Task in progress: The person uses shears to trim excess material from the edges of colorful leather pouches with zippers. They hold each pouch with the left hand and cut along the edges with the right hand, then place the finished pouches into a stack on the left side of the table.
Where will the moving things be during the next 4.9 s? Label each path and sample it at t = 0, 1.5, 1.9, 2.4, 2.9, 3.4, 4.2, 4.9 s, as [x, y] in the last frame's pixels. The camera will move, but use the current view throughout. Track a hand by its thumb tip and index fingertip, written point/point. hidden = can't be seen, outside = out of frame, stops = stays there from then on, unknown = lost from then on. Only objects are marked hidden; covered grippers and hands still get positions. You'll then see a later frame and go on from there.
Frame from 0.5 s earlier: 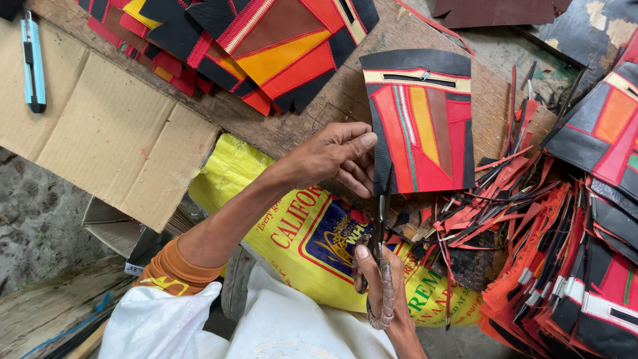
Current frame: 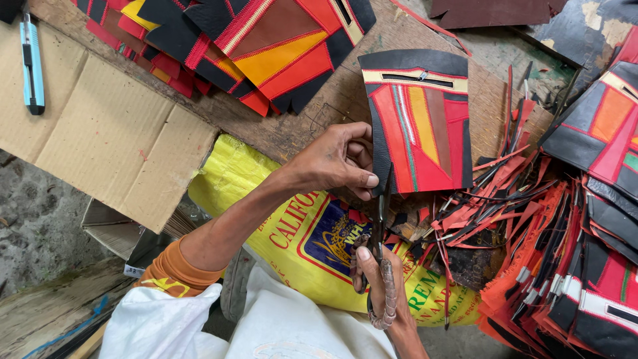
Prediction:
patchwork leather pouch panel with zipper: [419, 122] [419, 120] [420, 120] [421, 121] [420, 123] [420, 125] [418, 135] [412, 126]
black shears with wrapped handle: [378, 242] [378, 241] [379, 242] [379, 242] [378, 244] [378, 245] [379, 253] [399, 251]
left hand: [374, 182]/[386, 151] [373, 178]/[380, 154] [374, 179]/[383, 154] [371, 151]/[380, 159] [376, 184]/[380, 162] [376, 182]/[374, 176] [380, 199]/[375, 197] [403, 202]/[411, 196]
right hand: [363, 250]/[360, 268] [364, 248]/[362, 271] [366, 251]/[363, 272] [364, 247]/[362, 270] [366, 260]/[363, 271] [364, 263]/[361, 274] [363, 264]/[358, 276] [383, 262]/[378, 272]

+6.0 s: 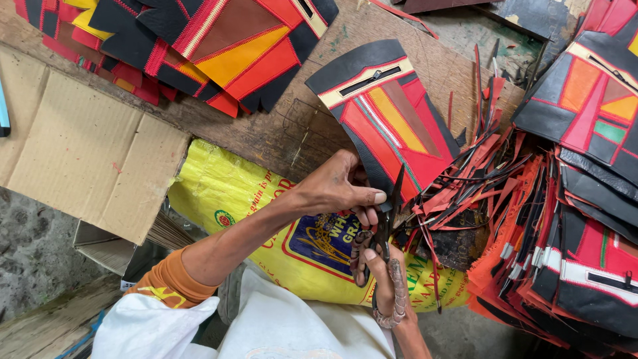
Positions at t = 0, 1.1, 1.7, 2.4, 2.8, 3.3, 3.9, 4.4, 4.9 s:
patchwork leather pouch panel with zipper: [387, 119] [388, 120] [387, 120] [389, 108] [388, 108] [392, 106] [381, 102] [408, 103] [374, 115]
black shears with wrapped handle: [383, 239] [386, 240] [384, 241] [383, 255] [381, 253] [374, 257] [427, 226] [455, 216] [468, 172]
left hand: [382, 196]/[389, 186] [387, 199]/[388, 173] [386, 202]/[387, 175] [385, 187]/[386, 155] [386, 186]/[387, 156] [385, 153]/[379, 167] [373, 148]/[377, 139] [332, 151]/[354, 116] [275, 106]/[325, 95]
right hand: [369, 253]/[363, 262] [370, 258]/[365, 265] [371, 258]/[365, 265] [369, 265]/[367, 286] [366, 258]/[361, 285] [355, 267]/[345, 287] [405, 231]/[386, 242] [495, 207]/[438, 211] [428, 179]/[431, 181]

